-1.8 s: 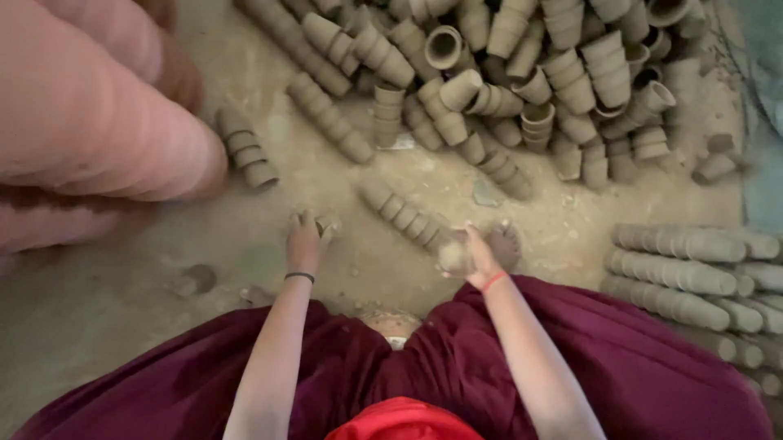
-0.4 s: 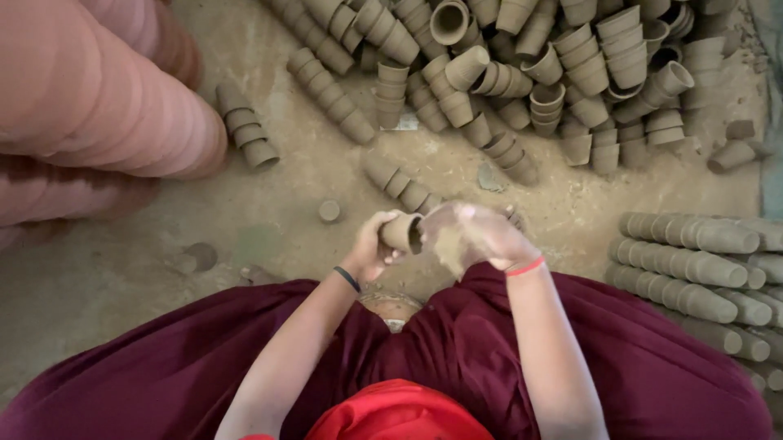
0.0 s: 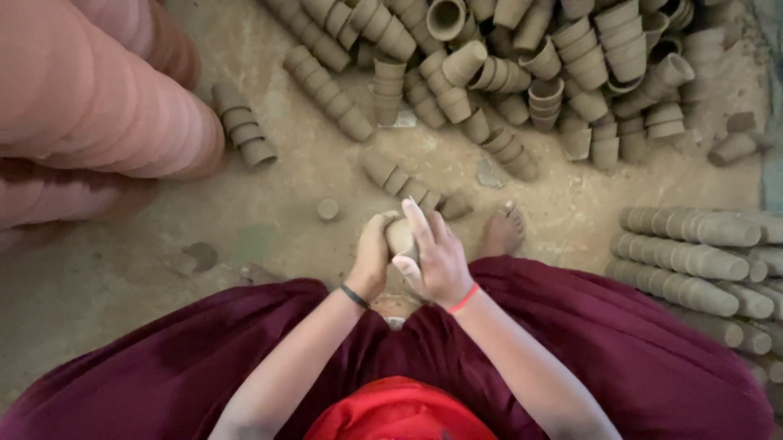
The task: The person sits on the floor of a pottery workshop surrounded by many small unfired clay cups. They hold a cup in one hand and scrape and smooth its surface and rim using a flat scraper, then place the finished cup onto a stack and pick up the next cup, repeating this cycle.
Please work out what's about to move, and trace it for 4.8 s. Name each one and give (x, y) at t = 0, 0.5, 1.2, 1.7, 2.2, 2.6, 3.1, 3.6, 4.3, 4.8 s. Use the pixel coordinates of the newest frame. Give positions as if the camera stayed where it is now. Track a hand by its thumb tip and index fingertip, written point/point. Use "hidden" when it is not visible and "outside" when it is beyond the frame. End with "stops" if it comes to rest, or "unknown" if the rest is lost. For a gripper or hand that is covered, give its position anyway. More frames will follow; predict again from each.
curved flat scraper: (415, 238) (419, 242) (429, 234) (472, 211) (493, 211) (492, 209) (495, 213) (495, 213) (487, 210) (459, 210)
unfired clay cup: (399, 237) (406, 227) (414, 248) (318, 201) (331, 207) stops
unfired clay cup: (455, 207) (455, 207) (455, 207) (455, 207) (478, 192) (462, 199) (463, 209) (462, 214) (450, 198) (428, 206)
left hand: (386, 216)/(404, 217) (394, 226)/(401, 219) (403, 228)/(406, 225) (327, 196)/(304, 188) (341, 214)/(328, 196) (429, 215)/(434, 194) (430, 229)/(435, 209) (424, 223)/(431, 221) (422, 219)/(416, 196) (389, 206)/(402, 194)
right hand: (391, 258)/(408, 203) (421, 233)/(412, 205) (422, 225)/(407, 211) (472, 191)/(492, 194) (506, 192)/(483, 195) (508, 205)/(479, 199) (515, 211)/(479, 204) (512, 213)/(484, 196) (514, 214)/(476, 181) (466, 218)/(451, 184)

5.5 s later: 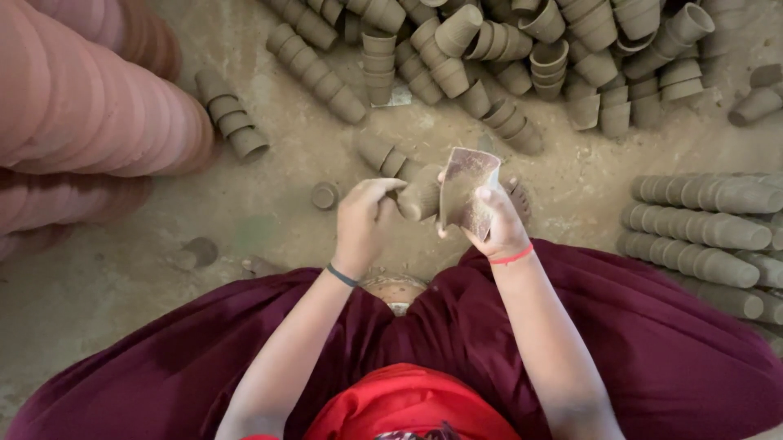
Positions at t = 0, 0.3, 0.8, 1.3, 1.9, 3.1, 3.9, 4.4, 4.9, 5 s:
curved flat scraper: (467, 192) (437, 220) (428, 234) (414, 220) (419, 241) (440, 206) (420, 221) (422, 232) (424, 216) (433, 212)
unfired clay cup: (420, 196) (400, 197) (389, 222) (393, 222) (412, 225) (333, 188) (333, 188) (333, 188) (333, 188) hidden
unfired clay cup: (435, 183) (435, 183) (435, 183) (435, 183) (435, 183) (415, 184) (403, 210) (414, 218) (381, 231) (364, 219)
left hand: (388, 199)/(398, 181) (378, 179)/(402, 185) (377, 187)/(405, 191) (371, 199)/(377, 204) (401, 223)/(401, 224) (368, 181)/(373, 189) (388, 204)/(394, 217) (404, 202)/(411, 205) (360, 191)/(385, 213) (347, 181)/(367, 200)
right hand: (483, 191)/(455, 166) (455, 250)/(417, 193) (404, 263)/(407, 183) (401, 225)/(406, 177) (414, 231)/(407, 211) (432, 208)/(421, 196) (403, 223)/(418, 181) (415, 232)/(420, 200) (419, 180)/(407, 192) (437, 174)/(424, 183)

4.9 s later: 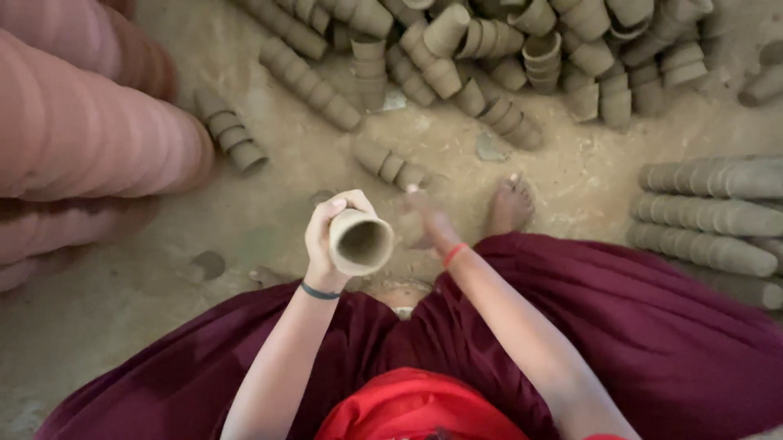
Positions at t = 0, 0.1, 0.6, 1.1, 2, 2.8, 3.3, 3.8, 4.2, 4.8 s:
curved flat scraper: (417, 220) (427, 215) (420, 200) (371, 252) (408, 248) (410, 219) (405, 184) (401, 188) (358, 263) (361, 208)
unfired clay cup: (361, 242) (345, 231) (316, 203) (315, 204) (314, 207) hidden hidden hidden hidden hidden
unfired clay cup: (410, 177) (410, 177) (399, 174) (337, 187) (384, 254) (296, 201) (322, 204) (320, 201) (317, 202) (311, 205)
unfired clay cup: (390, 167) (390, 167) (390, 167) (390, 167) (390, 167) (390, 167) (383, 165) (395, 156) (303, 204) (338, 220)
left hand: (339, 203)/(366, 223) (327, 194)/(349, 211) (332, 201)/(303, 187) (319, 169)/(337, 166) (374, 250)/(375, 237) (287, 180)/(280, 193) (337, 221)/(317, 191) (343, 214)/(325, 184) (290, 178)/(312, 181) (331, 198)/(339, 213)
right hand: (409, 185)/(399, 197) (427, 177)/(417, 186) (435, 170)/(411, 183) (362, 276)/(351, 216) (397, 208)/(369, 214) (416, 185)/(398, 197) (425, 149)/(397, 159) (398, 199)/(399, 175) (339, 289)/(318, 223) (351, 214)/(358, 170)

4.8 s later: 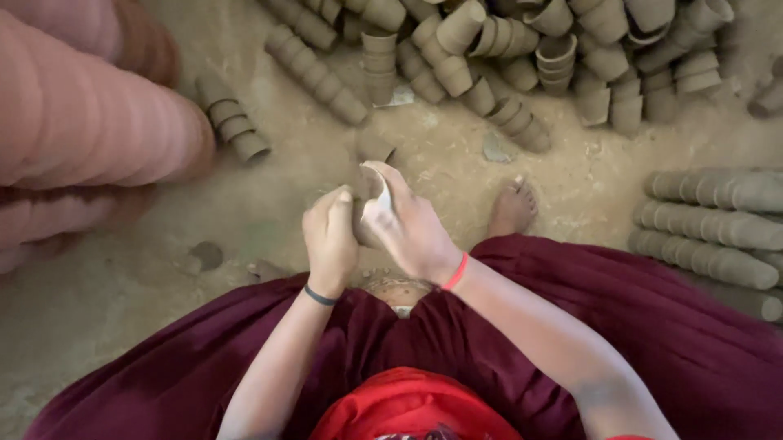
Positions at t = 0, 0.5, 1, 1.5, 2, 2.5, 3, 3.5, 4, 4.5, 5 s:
curved flat scraper: (377, 205) (381, 227) (419, 214) (414, 228) (407, 274) (401, 281) (477, 249) (411, 184) (396, 171) (432, 171) (422, 167)
unfired clay cup: (363, 220) (371, 216) (345, 224) (350, 213) (360, 230) (368, 249) (334, 208) (319, 194) (331, 198) (326, 204) (326, 204)
unfired clay cup: (377, 149) (377, 149) (377, 149) (377, 149) (377, 149) (377, 149) (377, 149) (377, 149) (376, 137) (410, 142) (309, 207)
left hand: (345, 193)/(352, 209) (359, 193)/(370, 193) (322, 182)/(346, 203) (325, 179)/(338, 186) (342, 193)/(360, 217) (356, 215)/(374, 236) (303, 173)/(319, 190) (324, 181)/(295, 182) (341, 209)/(313, 191) (335, 196)/(319, 177) (323, 169)/(349, 173)
right hand: (368, 211)/(374, 165) (359, 247)/(375, 185) (438, 169)/(392, 170) (422, 238)/(389, 195) (417, 324)/(383, 215) (416, 337)/(377, 245) (498, 290)/(420, 204) (400, 176)/(401, 176) (405, 144)/(387, 151) (455, 156)/(417, 145) (400, 216)/(388, 119)

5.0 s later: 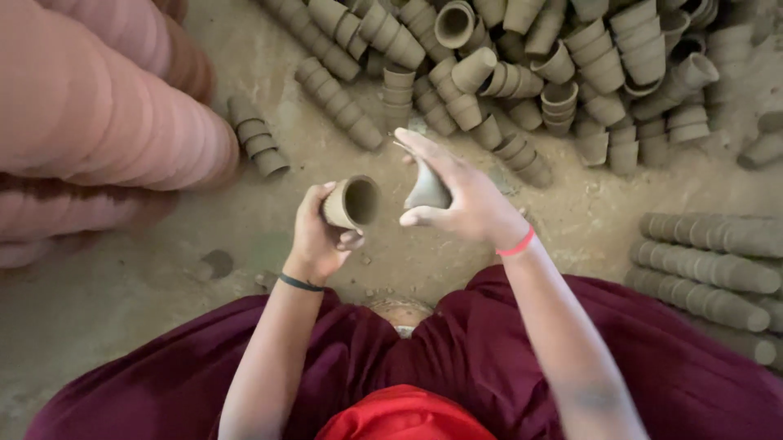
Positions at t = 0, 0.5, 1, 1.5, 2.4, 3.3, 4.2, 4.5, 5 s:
curved flat scraper: (426, 187) (391, 234) (427, 233) (436, 236) (444, 238) (427, 221) (425, 195) (416, 217) (421, 231)
unfired clay cup: (351, 203) (302, 258) (247, 282) (257, 263) (261, 278) (228, 288) (280, 230) (272, 240) (175, 262)
left hand: (331, 185)/(355, 191) (366, 214)/(385, 218) (393, 255)/(388, 211) (387, 238)/(383, 203) (394, 239)/(389, 196) (410, 274)/(434, 246) (388, 220)/(382, 208) (374, 211)/(393, 207) (403, 239)/(397, 239)
right hand: (404, 230)/(398, 143) (371, 267)/(386, 191) (423, 194)/(381, 217) (441, 175)/(391, 201) (451, 175)/(397, 204) (435, 182)/(403, 197) (406, 234)/(417, 156) (397, 244)/(404, 161) (396, 236)/(414, 199)

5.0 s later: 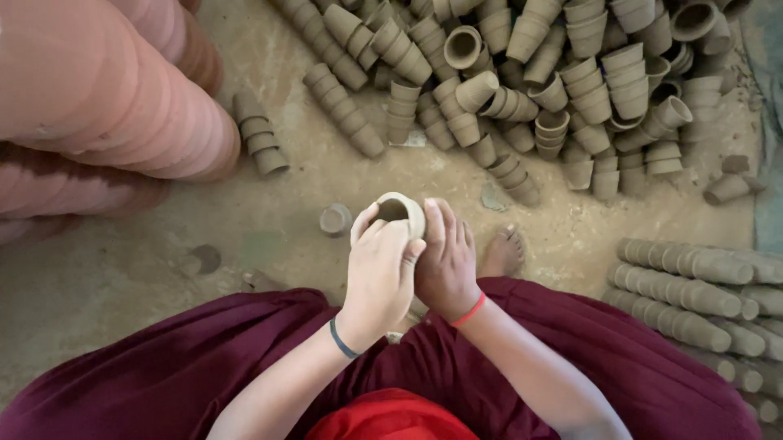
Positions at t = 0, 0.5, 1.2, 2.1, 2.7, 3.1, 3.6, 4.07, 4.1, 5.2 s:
curved flat scraper: (436, 237) (441, 251) (447, 228) (425, 238) (469, 239) (468, 255) (468, 272) (473, 276) stops
unfired clay cup: (399, 218) (410, 229) (395, 215) (411, 233) (404, 221) (407, 233) (411, 235) (423, 243) (420, 242) (408, 244)
left hand: (419, 243)/(413, 243) (437, 258)/(424, 255) (385, 207)/(387, 216) (413, 219)/(421, 229) (399, 209)/(418, 215) (402, 221)/(405, 229) (408, 223)/(412, 234) (416, 228)/(422, 237) (415, 225)/(422, 235) (398, 225)/(410, 234)
right hand: (408, 240)/(431, 206) (408, 252)/(434, 204) (413, 236)/(420, 202) (432, 256)/(415, 208) (420, 244)/(429, 205) (421, 254)/(425, 206) (432, 264)/(437, 227) (438, 273)/(436, 243) (437, 272)/(441, 237) (432, 277)/(440, 237)

